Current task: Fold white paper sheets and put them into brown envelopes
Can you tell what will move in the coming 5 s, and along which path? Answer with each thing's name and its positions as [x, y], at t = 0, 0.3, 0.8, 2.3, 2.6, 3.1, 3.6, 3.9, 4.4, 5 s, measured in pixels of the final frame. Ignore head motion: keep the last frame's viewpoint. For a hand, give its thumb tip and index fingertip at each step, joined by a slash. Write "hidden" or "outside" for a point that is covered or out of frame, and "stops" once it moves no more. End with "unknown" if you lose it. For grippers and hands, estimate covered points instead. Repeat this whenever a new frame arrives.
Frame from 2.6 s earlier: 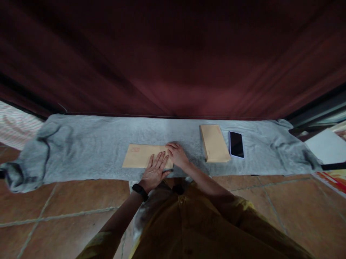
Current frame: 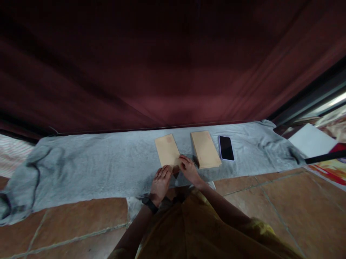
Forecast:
left hand: [168, 177]/[173, 170] [164, 179]/[172, 170] [167, 177]/[175, 171] [156, 177]/[150, 167] [130, 174]/[131, 168] [131, 168]/[132, 169] [125, 176]/[124, 178] [95, 199]/[94, 193] [174, 161]/[173, 151] [181, 151]/[180, 142]
right hand: [182, 165]/[177, 159] [183, 165]/[180, 159] [187, 164]/[184, 164] [180, 164]/[176, 156] stops

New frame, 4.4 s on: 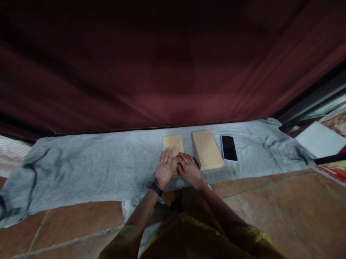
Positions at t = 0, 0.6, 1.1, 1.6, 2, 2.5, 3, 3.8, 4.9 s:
left hand: [174, 162]/[173, 151] [181, 151]/[180, 142] [179, 156]/[178, 146] [174, 177]/[174, 164] [174, 181]/[176, 170] [172, 184]/[175, 173] [173, 184]/[175, 174] [173, 184]/[175, 173] [172, 184]/[173, 175]
right hand: [180, 165]/[177, 157] [180, 166]/[178, 158] [182, 170]/[178, 162] [182, 170]/[178, 162] [182, 171]/[178, 164] [182, 180]/[177, 172] [180, 174]/[175, 168] [175, 153]/[173, 147] [170, 170]/[165, 165]

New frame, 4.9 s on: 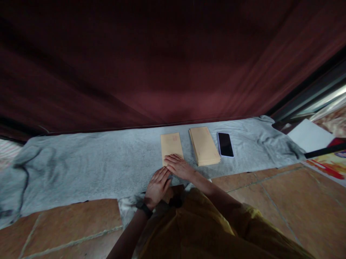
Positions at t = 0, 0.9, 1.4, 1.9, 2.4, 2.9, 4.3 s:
left hand: [170, 181]/[171, 172] [171, 176]/[173, 171] [170, 173]/[172, 171] [169, 171]/[169, 172] [168, 174]/[169, 171] [169, 174]/[169, 172] [169, 169]/[168, 168]
right hand: [168, 167]/[163, 163] [185, 174]/[181, 170] [184, 170]/[182, 169] [183, 169]/[182, 168] [186, 169]/[179, 165] unknown

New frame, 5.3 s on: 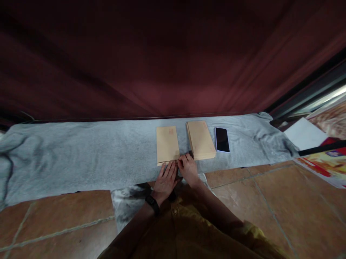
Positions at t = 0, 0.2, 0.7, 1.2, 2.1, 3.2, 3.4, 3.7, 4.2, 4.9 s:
left hand: [179, 179]/[178, 165] [179, 179]/[178, 165] [178, 179]/[178, 165] [174, 177]/[176, 165] [170, 177]/[164, 163] [170, 178]/[162, 164] [171, 178]/[159, 164] [178, 177]/[175, 163] [173, 177]/[169, 164] [171, 178]/[167, 164]
right hand: [180, 160]/[179, 162] [180, 161]/[179, 162] [179, 161]/[179, 162] [174, 172]/[171, 162] [179, 172]/[176, 163] [177, 173]/[176, 162] [179, 173]/[177, 162] [180, 173]/[177, 162] [179, 171]/[177, 161] [170, 176]/[170, 162]

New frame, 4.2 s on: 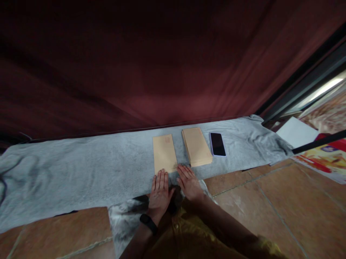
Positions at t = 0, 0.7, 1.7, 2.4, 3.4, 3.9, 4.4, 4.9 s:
brown envelope with red stamp box: [165, 154] [165, 153] [165, 153] [164, 154] [165, 153] [163, 148] [156, 159] [161, 156]
left hand: [172, 187]/[167, 173] [170, 188]/[165, 173] [172, 187]/[165, 173] [176, 186]/[172, 171] [168, 182]/[165, 172] [169, 172]/[166, 169] [161, 174]/[162, 175] [164, 174]/[166, 175]
right hand: [177, 180]/[175, 169] [169, 186]/[168, 172] [177, 182]/[175, 170] [180, 181]/[177, 170] [178, 168]/[178, 165] [171, 165]/[172, 166] [174, 168]/[172, 169] [172, 166]/[173, 172]

